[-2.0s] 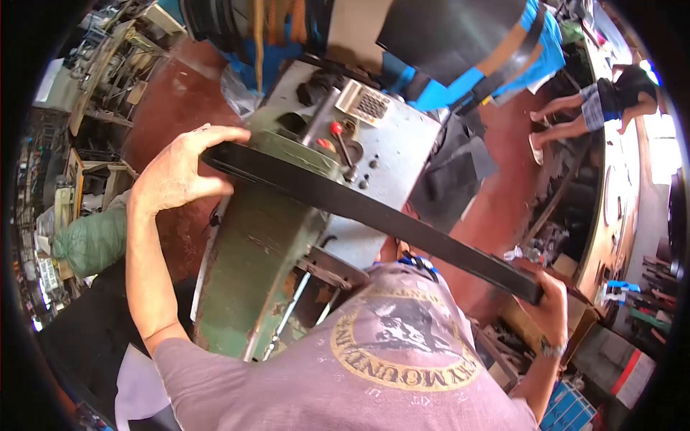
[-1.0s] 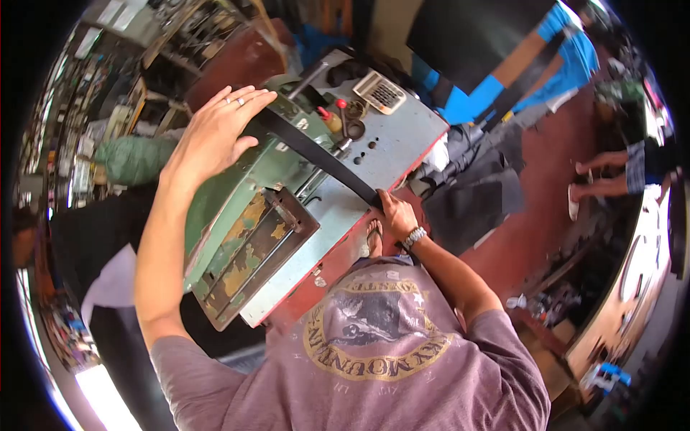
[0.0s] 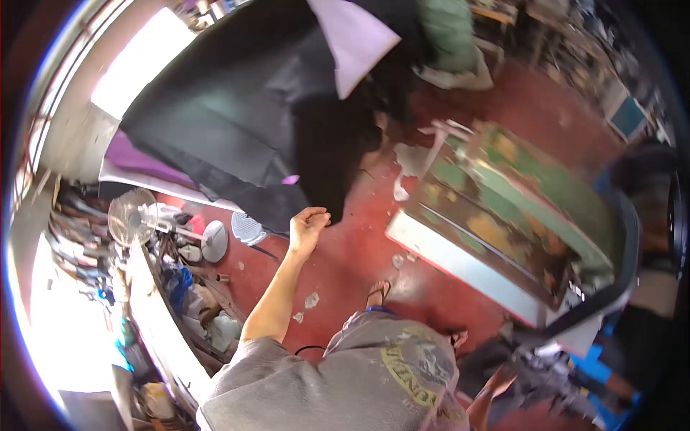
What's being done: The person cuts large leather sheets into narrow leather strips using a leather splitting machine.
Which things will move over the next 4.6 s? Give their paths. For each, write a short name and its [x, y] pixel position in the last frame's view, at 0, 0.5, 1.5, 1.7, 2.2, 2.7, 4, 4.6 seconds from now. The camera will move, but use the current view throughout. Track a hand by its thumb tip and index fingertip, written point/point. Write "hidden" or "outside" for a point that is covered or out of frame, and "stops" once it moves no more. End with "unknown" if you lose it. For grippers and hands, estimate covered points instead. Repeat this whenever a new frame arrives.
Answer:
wide black leather sheet: [232, 124] [213, 139] [185, 95] [176, 101] [187, 50] [155, 148] [552, 328] [592, 345]
left hand: [327, 214]/[325, 211] [262, 165]/[245, 176] [158, 116]/[176, 102] [138, 114]/[145, 104] [130, 105]/[132, 99] [139, 105]/[144, 103] [474, 334]/[478, 325] [489, 340]/[487, 342]
right hand: [503, 364]/[516, 370] [431, 338]/[442, 336] [213, 88]/[230, 86] [192, 110]/[205, 112] [149, 19]/[169, 4] [457, 307]/[476, 309] [496, 345]/[498, 335] [530, 348]/[527, 331]

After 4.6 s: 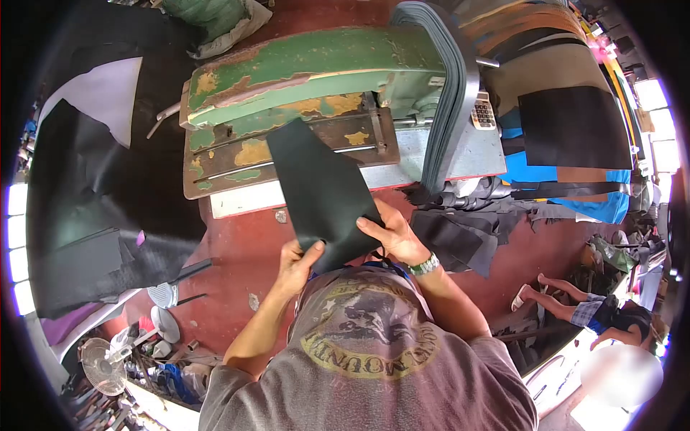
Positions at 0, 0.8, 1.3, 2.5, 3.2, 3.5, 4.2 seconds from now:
wide black leather sheet: [321, 194] [217, 282] [276, 296] [299, 197] [335, 190] [340, 166] [333, 144]
left hand: [320, 243]/[327, 243] [73, 340]/[77, 346] [263, 233]/[282, 246] [277, 250]/[260, 218] [305, 234]/[300, 219] [306, 204]/[297, 187] [309, 187]/[301, 170]
right hand: [359, 223]/[351, 207] [329, 259]/[325, 250] [267, 294]/[265, 289] [330, 197]/[334, 143] [366, 213]/[360, 195] [366, 191]/[362, 181] [364, 162]/[373, 138]

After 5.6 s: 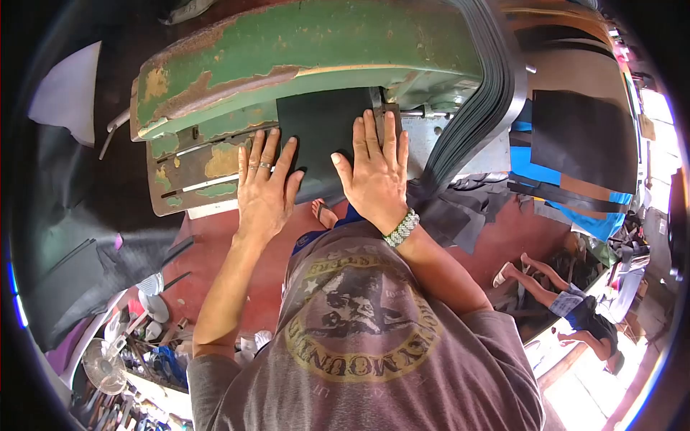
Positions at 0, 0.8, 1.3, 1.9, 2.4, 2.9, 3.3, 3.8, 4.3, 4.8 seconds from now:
left hand: [300, 172]/[296, 138] [318, 173]/[303, 133] stops

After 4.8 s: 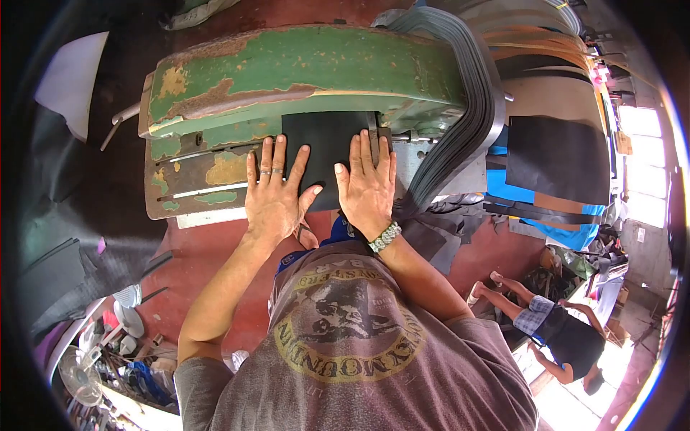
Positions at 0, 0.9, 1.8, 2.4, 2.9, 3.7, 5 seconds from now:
wide black leather sheet: [326, 149] hidden [325, 149] [325, 150] [325, 148] [325, 145] [333, 131]

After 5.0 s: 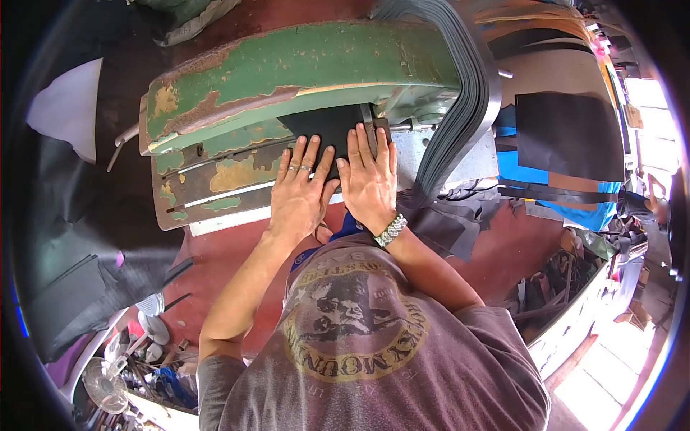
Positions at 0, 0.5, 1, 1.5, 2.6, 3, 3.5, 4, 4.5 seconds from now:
bundle of black leather strips: hidden hidden hidden hidden [304, 34] [304, 34] [304, 57] [305, 49] outside
left hand: [334, 180]/[331, 149] [333, 200]/[333, 166] [332, 183]/[333, 150] [332, 178]/[334, 146] outside [279, 34]/[274, 40] [296, 48]/[298, 59] [301, 34]/[307, 40] outside

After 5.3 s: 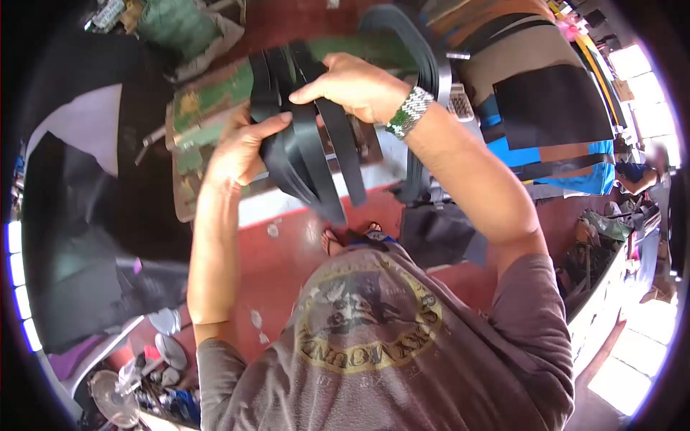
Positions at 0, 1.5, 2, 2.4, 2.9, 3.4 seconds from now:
bundle of black leather strips: [302, 124] [327, 78] outside outside [425, 20] [430, 79]
left hand: [285, 112]/[285, 95] [340, 109]/[371, 126] [323, 5]/outside outside outside [350, 13]/[351, 9]
right hand: [290, 97]/[301, 87] [323, 89]/[344, 90] outside outside [567, 199]/[581, 168] [546, 321]/[566, 301]

